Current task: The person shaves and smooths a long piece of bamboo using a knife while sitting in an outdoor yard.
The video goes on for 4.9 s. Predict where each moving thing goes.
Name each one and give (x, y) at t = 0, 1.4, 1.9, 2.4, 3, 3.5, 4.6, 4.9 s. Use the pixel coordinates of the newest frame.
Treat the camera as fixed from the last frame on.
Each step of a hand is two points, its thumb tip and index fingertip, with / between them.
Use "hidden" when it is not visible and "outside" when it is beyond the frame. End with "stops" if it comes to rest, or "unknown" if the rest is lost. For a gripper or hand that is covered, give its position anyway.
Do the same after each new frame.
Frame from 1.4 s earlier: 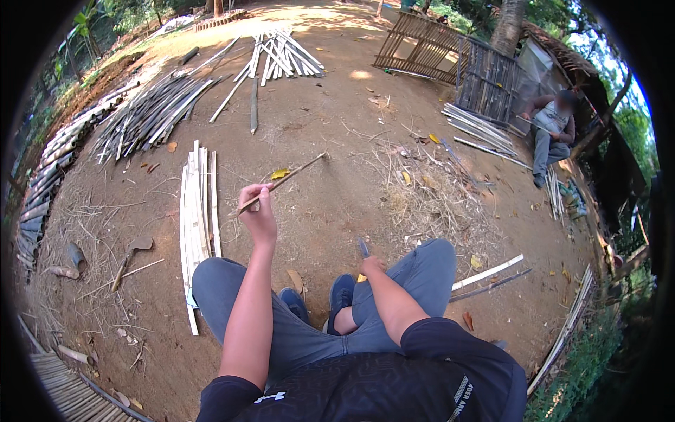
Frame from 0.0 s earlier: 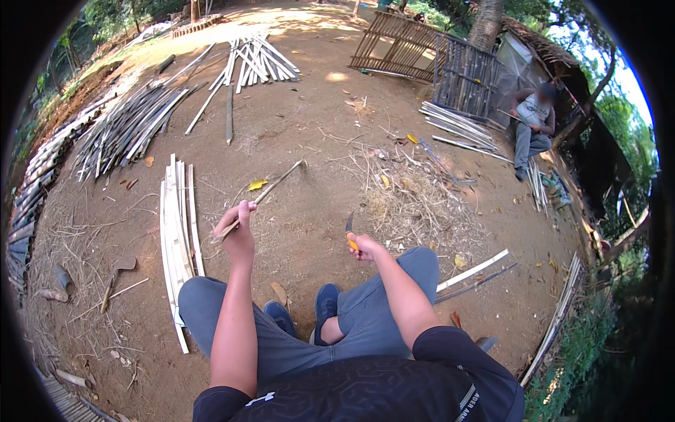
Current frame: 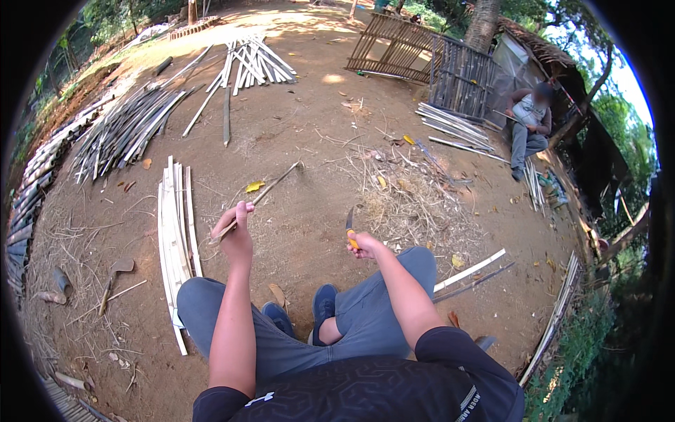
long dark-skinned bamboo strip: (264, 194) (217, 222) (209, 220) (210, 223) (217, 222) (216, 223) (225, 221) (222, 215)
yellow-handled knife: (350, 231) (267, 211) (253, 211) (249, 215) (261, 212) (256, 208) (271, 209) (262, 211)
left hand: (242, 204)/(246, 206) (171, 206)/(189, 222) (161, 214)/(172, 224) (160, 216)/(168, 226) (163, 221)/(171, 230) (163, 221)/(171, 231) (172, 224)/(180, 231) (184, 209)/(189, 213)
right hand: (348, 233)/(349, 243) (275, 228)/(284, 224) (268, 225)/(275, 220) (262, 223)/(266, 219) (276, 221)/(275, 218) (276, 217)/(276, 212) (286, 224)/(289, 218) (270, 223)/(277, 220)

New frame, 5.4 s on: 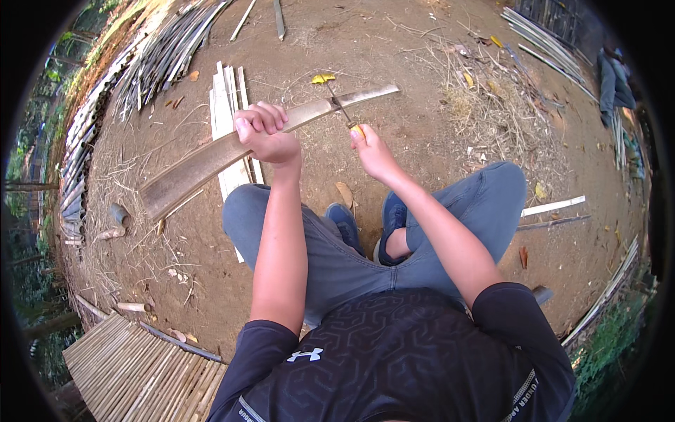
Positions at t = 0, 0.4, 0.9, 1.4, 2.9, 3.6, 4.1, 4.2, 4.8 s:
long dark-skinned bamboo strip: (296, 118) (279, 122) (283, 121) (279, 120) (287, 115) (310, 84) (310, 86) (304, 85) (289, 88)
yellow-handled knife: (347, 117) (318, 119) (344, 117) (352, 113) (376, 110) (396, 139) (381, 119) (378, 116) (386, 114)
left hand: (239, 118)/(260, 127) (221, 130)/(234, 142) (222, 130)/(234, 144) (214, 136)/(225, 146) (216, 130)/(230, 140) (199, 72)/(236, 54) (211, 59)/(216, 63) (207, 59)/(211, 64) (179, 78)/(205, 76)
right hand: (355, 130)/(356, 136) (329, 137)/(340, 142) (349, 129)/(355, 136) (354, 123)/(359, 130) (376, 120)/(382, 123) (395, 150)/(395, 164) (392, 133)/(395, 129) stops

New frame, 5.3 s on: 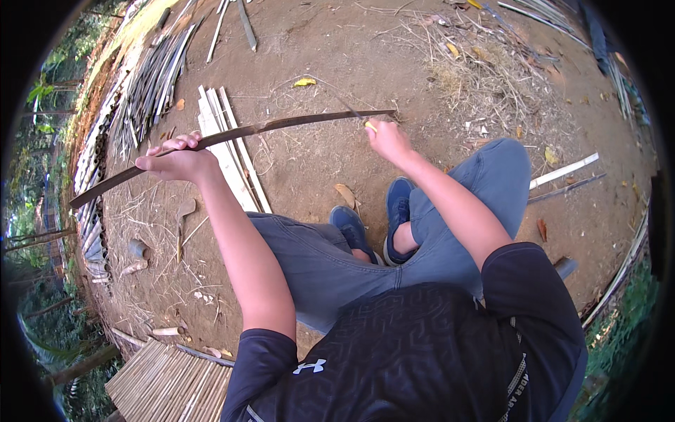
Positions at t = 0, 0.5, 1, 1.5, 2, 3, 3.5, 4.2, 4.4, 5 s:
long dark-skinned bamboo strip: (243, 132) (237, 143) (237, 150) (242, 147) (237, 149) (224, 151) stops
yellow-handled knife: (361, 117) (346, 126) (342, 132) (341, 134) (336, 132) (351, 134) (343, 129) (375, 128) (384, 129) (357, 126)
left hand: (134, 172)/(159, 148) (136, 193)/(159, 161) (138, 208)/(161, 167) (139, 202)/(164, 165) (138, 205)/(164, 168) (141, 196)/(171, 162) (141, 197)/(172, 161) (141, 198)/(172, 161) (142, 197)/(173, 158) (139, 205)/(168, 162)
right hand: (367, 129)/(370, 126) (356, 136)/(358, 130) (356, 143)/(359, 139) (353, 146)/(357, 140) (354, 143)/(355, 133) (358, 142)/(357, 130) (356, 140)/(357, 130) (373, 137)/(373, 127) (381, 136)/(383, 127) (365, 136)/(366, 129)

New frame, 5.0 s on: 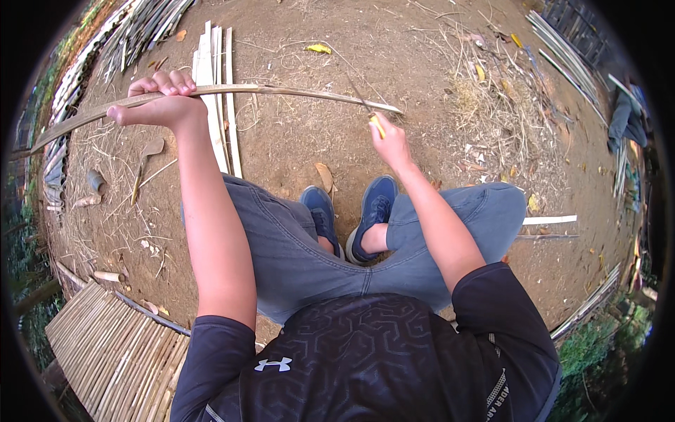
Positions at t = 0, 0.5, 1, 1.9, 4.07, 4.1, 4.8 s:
yellow-handled knife: (369, 111) (379, 112) (378, 107) (292, 96) (303, 97) (297, 94) (293, 94)
left hand: (105, 131)/(155, 85) (107, 110)/(151, 82) (106, 109)/(145, 90) (113, 105)/(154, 88) (123, 103)/(169, 91) stops
right hand: (374, 124)/(377, 117) (380, 124)/(383, 119) (377, 121)/(381, 118) (303, 118)/(312, 115) (318, 119)/(329, 114) (315, 119)/(328, 114) (313, 118)/(323, 113)

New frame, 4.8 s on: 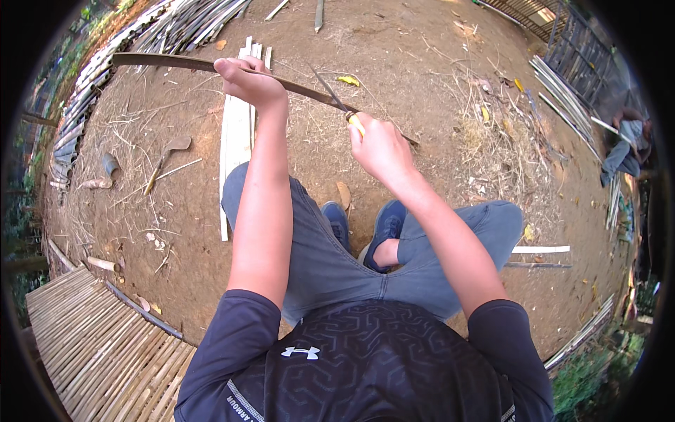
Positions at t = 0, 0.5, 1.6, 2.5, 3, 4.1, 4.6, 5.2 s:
long dark-skinned bamboo strip: (298, 90) (299, 92) (298, 90) (302, 94) (281, 85) (284, 84) (285, 79) (291, 81)
yellow-handled knife: (343, 108) (347, 114) (337, 107) (364, 116) (383, 122) (413, 188) stops
left hand: (210, 68)/(242, 74) (203, 73)/(237, 78) (198, 71)/(231, 77) (199, 73)/(235, 80) (213, 60)/(220, 61) (217, 57)/(236, 58) (229, 52)/(249, 58) (226, 52)/(246, 57)
right hand: (357, 129)/(364, 127) (359, 134)/(365, 134) (343, 128)/(349, 130) (363, 134)/(366, 134) (381, 135)/(386, 134) (245, 217)/(240, 200) (312, 78)/(323, 50) (342, 100)/(351, 89)

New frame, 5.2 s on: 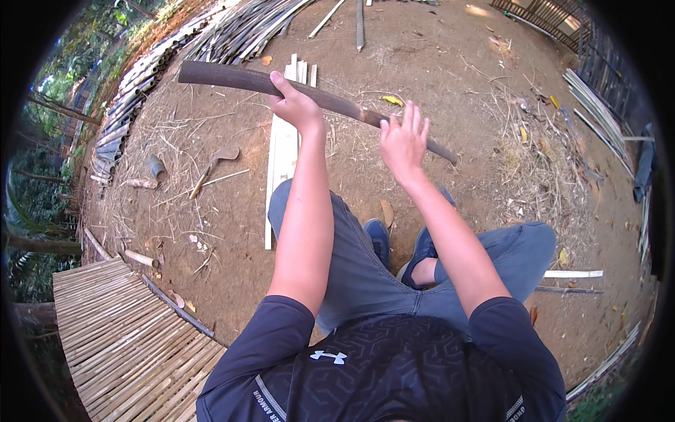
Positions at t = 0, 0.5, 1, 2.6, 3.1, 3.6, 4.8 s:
long dark-skinned bamboo strip: (334, 103) (330, 108) (338, 104) (349, 108) (341, 114) (352, 109) (542, 113)
left hand: (272, 75)/(292, 79) (264, 80)/(272, 80) (264, 84)/(291, 85) (291, 75)/(310, 81) (289, 76)/(307, 83) (298, 68)/(315, 75) (281, 255)/(277, 253)
right hand: (383, 121)/(391, 111) (468, 183)/(469, 187) (452, 216)/(459, 214) (609, 284)/(603, 284) unknown

